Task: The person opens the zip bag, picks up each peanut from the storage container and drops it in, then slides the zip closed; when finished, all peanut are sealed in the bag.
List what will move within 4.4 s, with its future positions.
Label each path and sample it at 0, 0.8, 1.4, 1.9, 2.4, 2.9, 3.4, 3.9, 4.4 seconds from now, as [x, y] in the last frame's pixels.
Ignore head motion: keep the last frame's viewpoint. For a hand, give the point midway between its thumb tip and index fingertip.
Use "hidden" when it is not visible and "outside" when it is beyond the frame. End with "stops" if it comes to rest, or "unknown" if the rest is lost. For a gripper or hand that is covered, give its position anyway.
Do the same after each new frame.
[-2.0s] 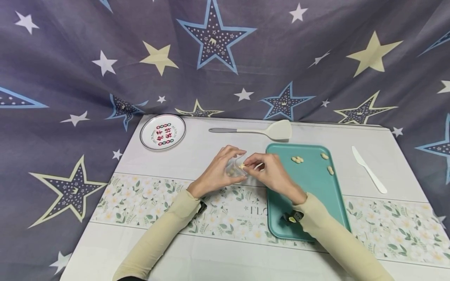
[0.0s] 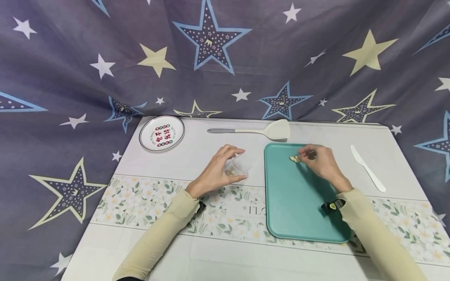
peanut: [297, 158] [297, 157] [297, 156] [292, 156] [279, 159] [263, 164] [249, 166] hidden hidden
right hand: [293, 155] [293, 157] [293, 157] [288, 156] [275, 159] [259, 164] [244, 166] [243, 165] [249, 165]

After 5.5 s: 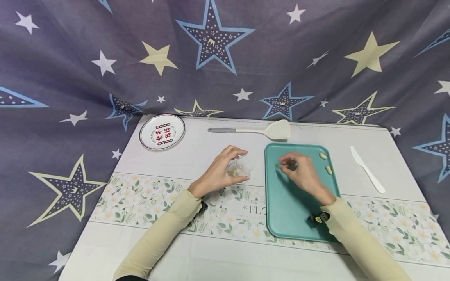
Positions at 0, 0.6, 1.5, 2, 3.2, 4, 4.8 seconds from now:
peanut: hidden hidden [290, 160] [288, 161] [260, 166] [245, 168] hidden
right hand: [274, 163] [283, 159] [284, 160] [282, 160] [253, 166] [240, 168] [264, 167]

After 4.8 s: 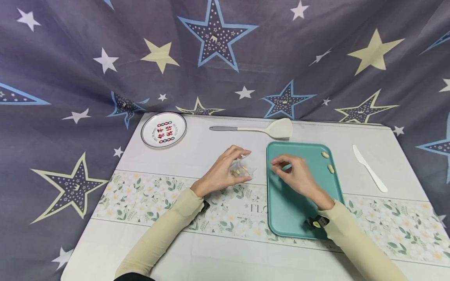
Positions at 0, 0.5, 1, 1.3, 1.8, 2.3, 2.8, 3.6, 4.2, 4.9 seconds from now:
peanut: [331, 169] [331, 169] hidden hidden hidden [325, 170] [321, 172] [298, 165] [276, 161] [250, 162]
right hand: [266, 166] [288, 168] [308, 169] [319, 167] [322, 166] [318, 169] [315, 171] [292, 164] [271, 160] [245, 163]

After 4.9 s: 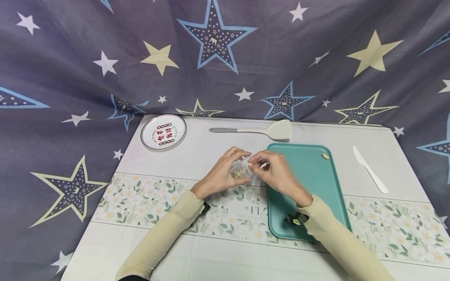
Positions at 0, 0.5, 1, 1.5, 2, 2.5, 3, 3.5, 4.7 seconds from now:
peanut: [325, 156] [325, 156] [325, 156] [325, 156] [322, 156] [320, 156] [318, 156] [314, 160] [261, 165]
right hand: [245, 165] [247, 164] [267, 163] [286, 165] [303, 159] [315, 154] [315, 156] [308, 159] [255, 164]

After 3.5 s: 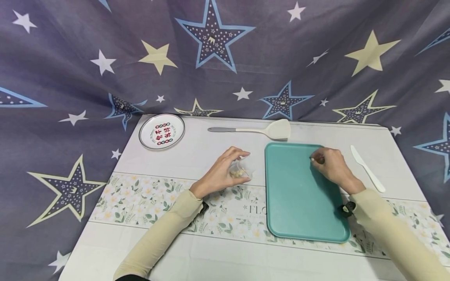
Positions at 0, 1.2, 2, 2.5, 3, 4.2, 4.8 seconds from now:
clear zip bag: [240, 170] [239, 171] [240, 170] [240, 169] [242, 170] [245, 176] [244, 181]
peanut: [312, 159] [259, 164] hidden hidden hidden hidden hidden
left hand: [246, 166] [245, 167] [245, 167] [245, 165] [246, 165] [242, 157] [235, 160]
right hand: [306, 158] [253, 164] [246, 164] [255, 161] [249, 161] [251, 162] [242, 161]

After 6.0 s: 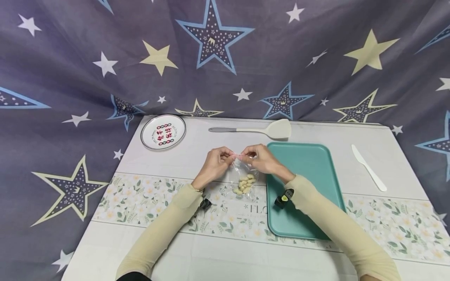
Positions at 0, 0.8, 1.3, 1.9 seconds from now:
right hand: [235, 158] [248, 161] [250, 159] [251, 154]

